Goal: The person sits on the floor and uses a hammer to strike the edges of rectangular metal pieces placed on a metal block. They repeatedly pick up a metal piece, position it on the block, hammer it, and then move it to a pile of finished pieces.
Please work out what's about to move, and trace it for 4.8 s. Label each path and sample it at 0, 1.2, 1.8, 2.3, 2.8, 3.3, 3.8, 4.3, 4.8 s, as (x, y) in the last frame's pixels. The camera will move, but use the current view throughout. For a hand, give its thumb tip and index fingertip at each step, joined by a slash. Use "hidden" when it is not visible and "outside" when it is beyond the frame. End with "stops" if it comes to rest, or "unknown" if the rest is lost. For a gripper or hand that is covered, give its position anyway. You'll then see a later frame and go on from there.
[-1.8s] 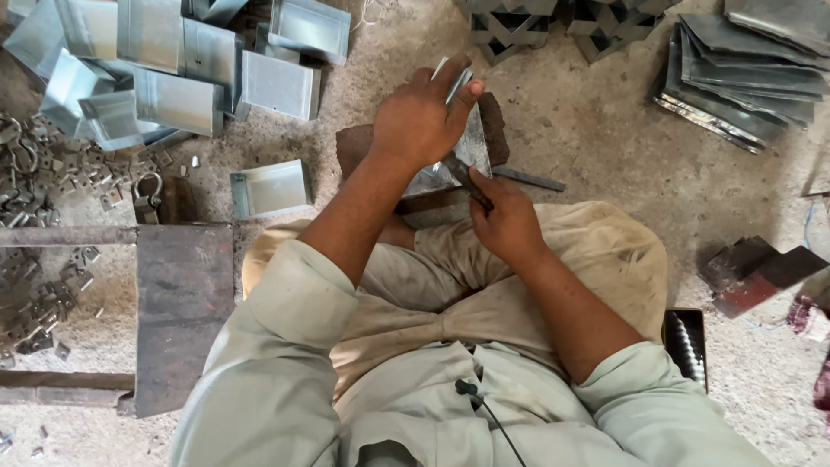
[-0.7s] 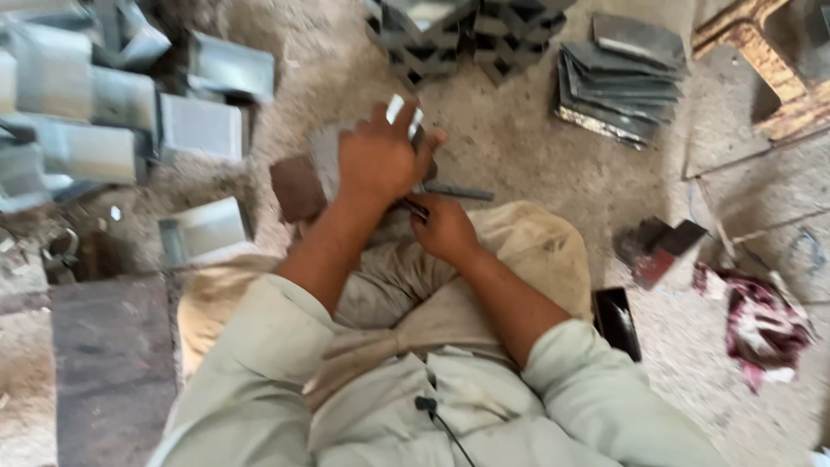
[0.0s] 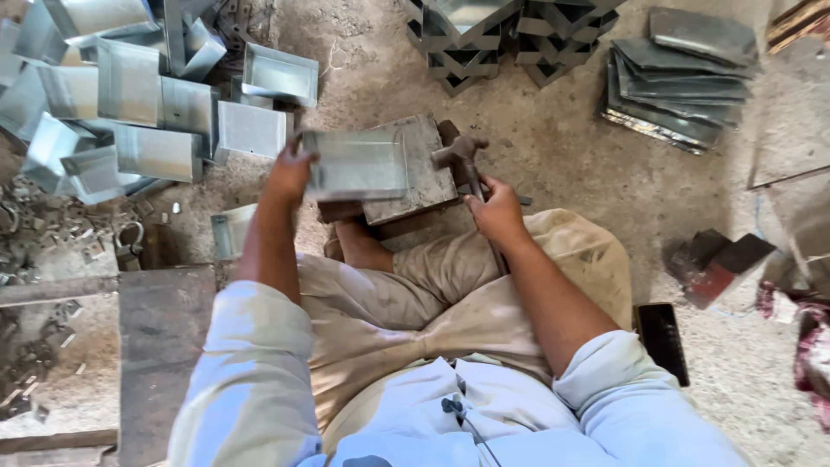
ball-peen hammer: (469, 174) (473, 173) (407, 171) (465, 162) (489, 179) (490, 174) (685, 148) (512, 126) (457, 158)
rectangular sheet-metal tray: (355, 165) (385, 177) (355, 214) (365, 209) (371, 175) (372, 186) (380, 175) stops
left hand: (317, 160)/(306, 134) (379, 221)/(369, 130) (360, 195)/(338, 175) (375, 222)/(341, 149) (399, 184)/(352, 144) (342, 174)/(345, 158) (377, 170)/(382, 153) stops
right hand: (464, 196)/(469, 180) (470, 197)/(476, 176) (434, 191)/(424, 163) (467, 196)/(475, 167) (478, 187)/(481, 188) (478, 186)/(481, 188) (576, 162)/(591, 150) (496, 172)/(512, 131) (469, 190)/(471, 152)

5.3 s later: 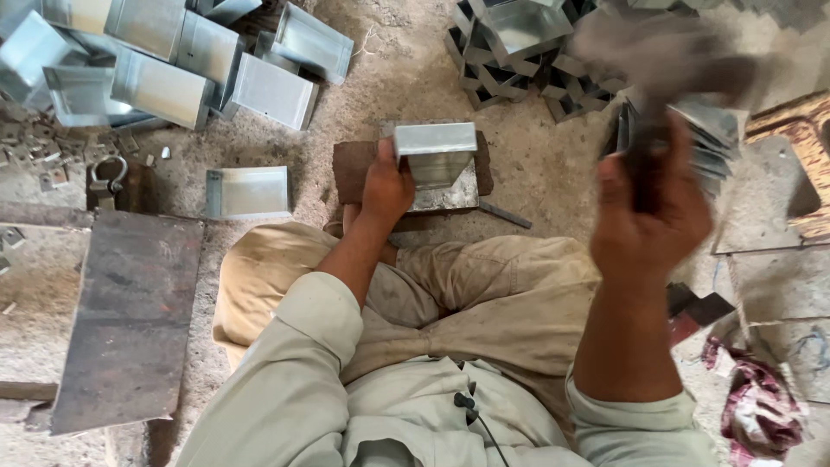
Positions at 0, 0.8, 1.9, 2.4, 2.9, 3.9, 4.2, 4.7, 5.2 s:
ball-peen hammer: (655, 104) (429, 141) (440, 145) (535, 107) (578, 143) (525, 175) (535, 167) (686, 146) (492, 115)
rectangular sheet-metal tray: (436, 153) (447, 146) (442, 143) (441, 146) (435, 146) (415, 168) (411, 170) (397, 180) (392, 171)
left hand: (403, 160)/(397, 142) (410, 159)/(401, 134) (409, 151)/(399, 133) (405, 155)/(396, 136) (404, 152)/(398, 132) (413, 151)/(410, 128) (417, 212)/(411, 130) (412, 167)/(367, 125) (400, 157)/(355, 124)
right hand: (605, 163)/(656, 125) (453, 170)/(457, 133) (466, 176)/(473, 138) (524, 155)/(557, 117) (549, 180)/(563, 155) (516, 206)/(524, 184) (525, 204)/(536, 181) (598, 178)/(626, 155) (479, 155)/(493, 120)

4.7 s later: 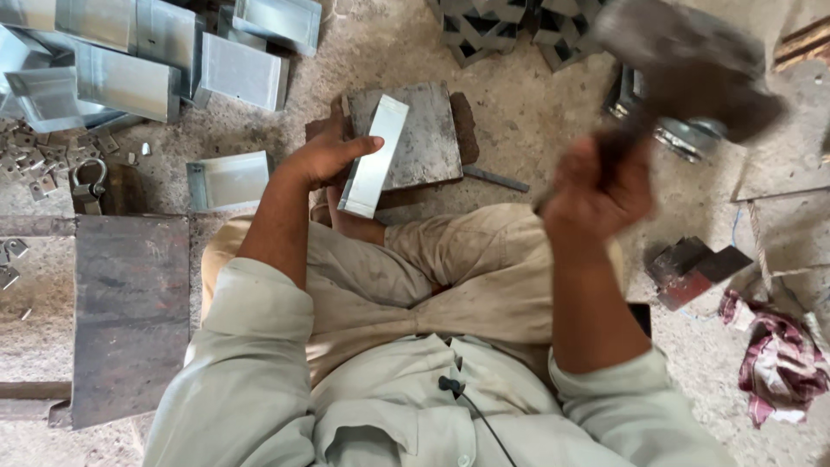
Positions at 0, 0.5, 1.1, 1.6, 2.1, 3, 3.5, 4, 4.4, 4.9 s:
ball-peen hammer: (655, 104) (451, 81) (453, 120) (463, 166) (465, 166) (455, 164) (455, 164) (455, 164) (455, 164) (473, 160)
rectangular sheet-metal tray: (373, 156) (371, 147) (381, 153) (348, 164) (75, 70) stops
rectangular sheet-metal tray: hidden hidden hidden outside outside hidden hidden outside (304, 47) (379, 83)
left hand: (382, 143)/(335, 99) (368, 133)/(323, 99) (377, 142)/(327, 96) (339, 200)/(340, 129) (291, 72)/(251, 27) (361, 103)/(350, 90) (361, 95)/(353, 84) (361, 93)/(353, 84) (308, 81)/(328, 92) (347, 110)/(356, 83)
right hand: (567, 144)/(596, 117) (445, 126)/(456, 86) (453, 157)/(465, 123) (457, 187)/(472, 157) (456, 175)/(479, 150) (458, 44)/(470, 27) unknown

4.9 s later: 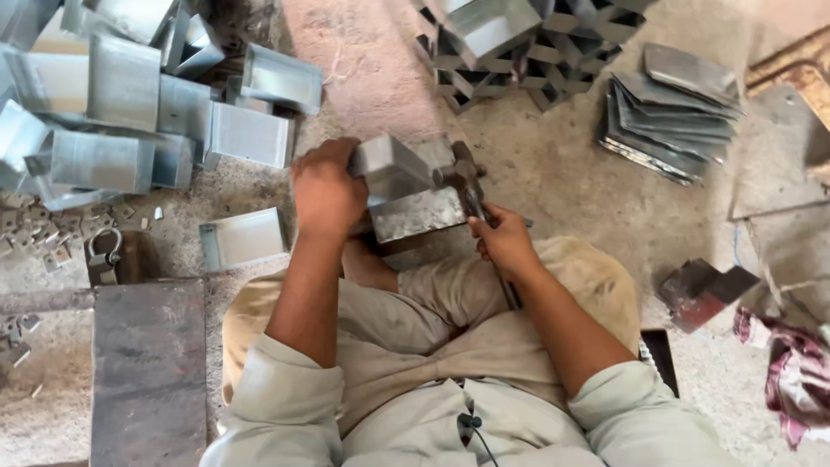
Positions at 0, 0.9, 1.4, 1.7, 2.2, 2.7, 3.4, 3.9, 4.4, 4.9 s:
ball-peen hammer: (472, 201) (512, 158) (591, 126) (403, 131) (430, 143) (467, 150) (555, 127) (501, 154) (504, 158) (489, 160)
rectangular sheet-metal tray: (386, 169) (389, 199) (403, 186) (385, 184) (388, 182) (389, 180) (414, 187) (423, 185) (417, 182) (400, 179)
left hand: (348, 172)/(356, 146) (367, 190)/(372, 163) (394, 180)/(381, 161) (395, 176)/(383, 157) (396, 169)/(385, 158) (392, 165)/(380, 154) (387, 171)/(383, 158) (386, 173)/(380, 152) (384, 169)/(378, 154) (382, 166)/(375, 163)
right hand: (471, 220)/(474, 204) (513, 201)/(529, 163) (542, 194)/(569, 148) (422, 168)/(419, 120) (440, 183)/(447, 148) (466, 191)/(482, 159) (542, 177)/(557, 155) (517, 190)/(527, 153) (514, 205)/(526, 167) (488, 205)/(499, 171)

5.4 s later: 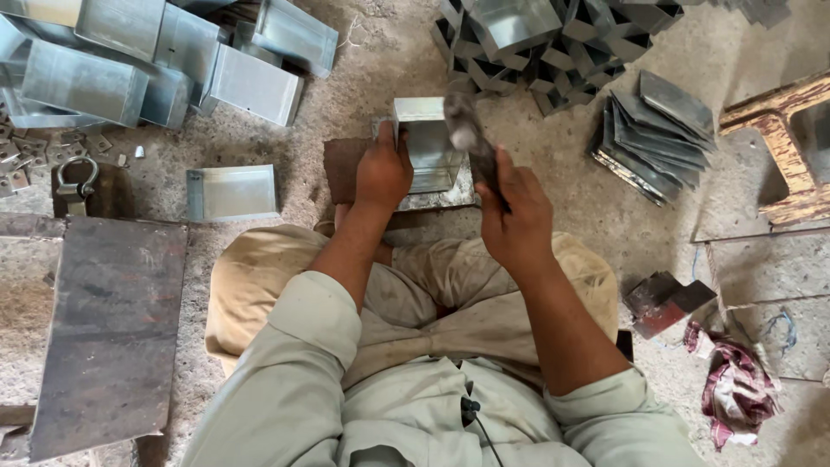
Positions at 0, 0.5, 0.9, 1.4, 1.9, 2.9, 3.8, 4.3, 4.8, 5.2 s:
ball-peen hammer: (475, 149) (487, 137) (560, 161) (494, 166) (490, 164) (485, 168) (756, 208) (549, 139) (521, 149) (527, 154)
rectangular sheet-metal tray: (425, 140) (437, 144) (442, 139) (403, 166) (407, 171) (410, 185) (421, 167) (420, 161) stops
left hand: (404, 140)/(397, 132) (405, 145)/(397, 133) (400, 149)/(405, 118) (399, 155)/(411, 146) (390, 152)/(402, 139) (387, 199)/(407, 131) (415, 158)/(425, 147) (413, 150)/(426, 141) stops
right hand: (480, 188)/(496, 148) (481, 180)/(495, 146) (544, 186)/(562, 165) (502, 191)/(515, 165) (494, 192)/(495, 178) (478, 196)/(484, 190) (704, 225)/(728, 195) (541, 168)/(563, 138) (520, 184)/(534, 154) (520, 182)/(528, 162)

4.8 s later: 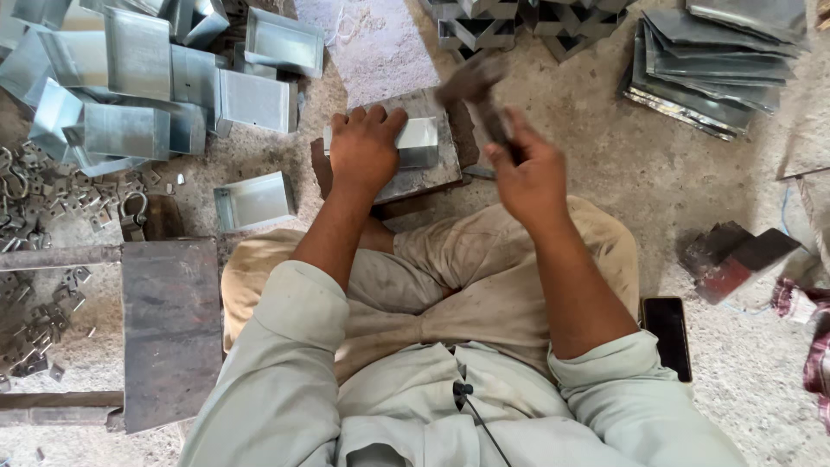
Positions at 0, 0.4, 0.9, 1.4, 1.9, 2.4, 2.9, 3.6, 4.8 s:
ball-peen hammer: (486, 110) (506, 113) (528, 93) (488, 118) (360, 101) (347, 114) (376, 130) (458, 134) (477, 152)
rectangular sheet-metal tray: (396, 143) (396, 142) (387, 139) (404, 128) (415, 137) (410, 133) (421, 129) (416, 139) (405, 129)
left hand: (386, 137)/(396, 124) (387, 133)/(396, 122) (376, 137)/(384, 120) (370, 137)/(363, 118) (395, 144)/(377, 122) (389, 144)/(373, 121) (392, 141)/(378, 117) (385, 144)/(377, 125) (379, 134)/(370, 120)
right hand: (490, 149)/(504, 113) (502, 145)/(511, 122) (502, 131)/(514, 104) (490, 150)/(500, 122) (381, 138)/(375, 94) (369, 148)/(364, 108) (396, 168)/(392, 130) (456, 168)/(480, 125) (479, 173)/(478, 174)

